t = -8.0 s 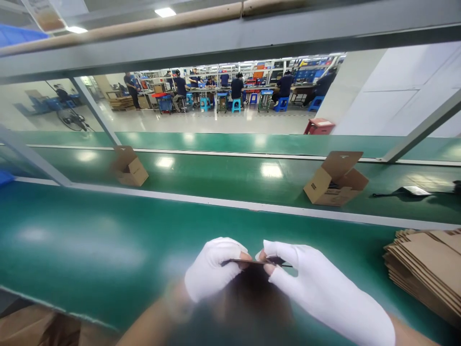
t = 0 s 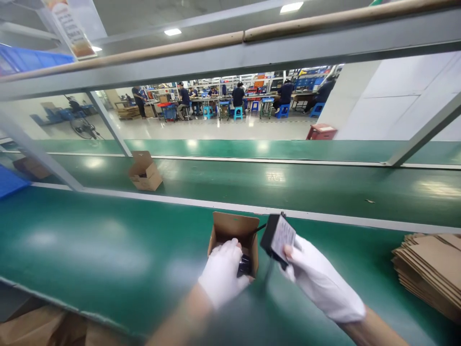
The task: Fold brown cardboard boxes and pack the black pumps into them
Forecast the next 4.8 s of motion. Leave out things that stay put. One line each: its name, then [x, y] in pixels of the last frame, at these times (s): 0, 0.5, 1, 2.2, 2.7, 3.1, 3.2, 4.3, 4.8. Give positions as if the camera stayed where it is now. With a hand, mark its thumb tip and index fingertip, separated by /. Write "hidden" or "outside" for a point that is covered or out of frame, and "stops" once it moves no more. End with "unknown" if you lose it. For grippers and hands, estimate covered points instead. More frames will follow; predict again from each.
brown cardboard box: [234, 246] [232, 241] [233, 234] [282, 170] stops
black pump with cable and control box: [243, 263] [228, 239] [228, 239] [279, 171] stops
brown cardboard box: hidden hidden hidden outside outside outside outside [288, 274] [293, 293]
left hand: [252, 280]/[243, 249] [244, 271]/[245, 249] [237, 266]/[244, 262] unknown
right hand: [281, 246]/[270, 242] [243, 241]/[238, 240] [254, 263]/[246, 254] unknown

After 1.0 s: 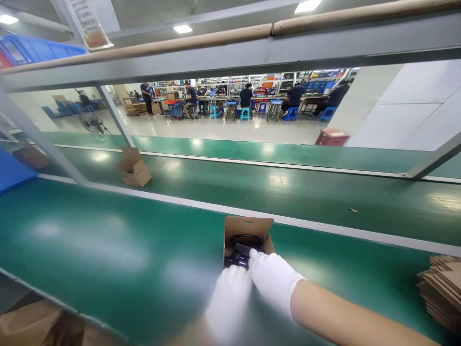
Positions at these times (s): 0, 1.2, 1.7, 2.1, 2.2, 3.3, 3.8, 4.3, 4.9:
brown cardboard box: [246, 248] [311, 181] stops
black pump with cable and control box: [241, 254] [306, 182] [306, 182] [306, 182] [306, 182] [306, 182] [306, 182] [306, 182] hidden
brown cardboard box: hidden outside outside outside outside [305, 296] [310, 319] outside outside

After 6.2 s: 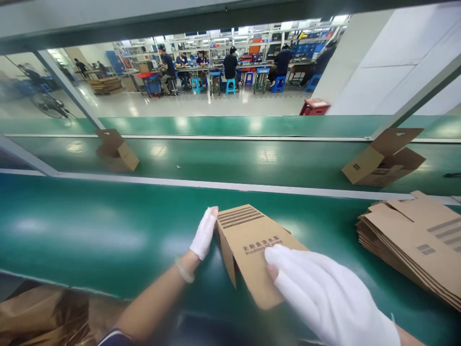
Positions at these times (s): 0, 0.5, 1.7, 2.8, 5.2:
brown cardboard box: [254, 250] [243, 227] [235, 208] [240, 229] hidden
black pump with cable and control box: hidden hidden [368, 144] [368, 144] [380, 151]
left hand: [216, 210]/[225, 208] [224, 206]/[229, 205] [230, 184]/[232, 186] [232, 201]/[232, 208] unknown
right hand: [291, 279]/[271, 272] [272, 202]/[267, 198] unknown

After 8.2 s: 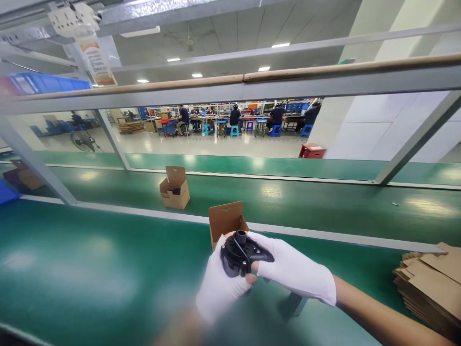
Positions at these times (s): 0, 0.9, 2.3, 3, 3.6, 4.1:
brown cardboard box: [227, 229] [236, 244] [241, 256] [240, 260] [235, 249] [245, 208]
black pump with cable and control box: [240, 255] [240, 254] [253, 269] [230, 256] [230, 257] [243, 211]
left hand: [255, 275]/[242, 236] [215, 248]/[213, 228] [260, 279]/[248, 258] [250, 297]/[248, 271] [240, 287]/[248, 285] [239, 223]/[245, 221]
right hand: [256, 272]/[234, 240] [223, 258]/[224, 258] [318, 300]/[299, 305] unknown

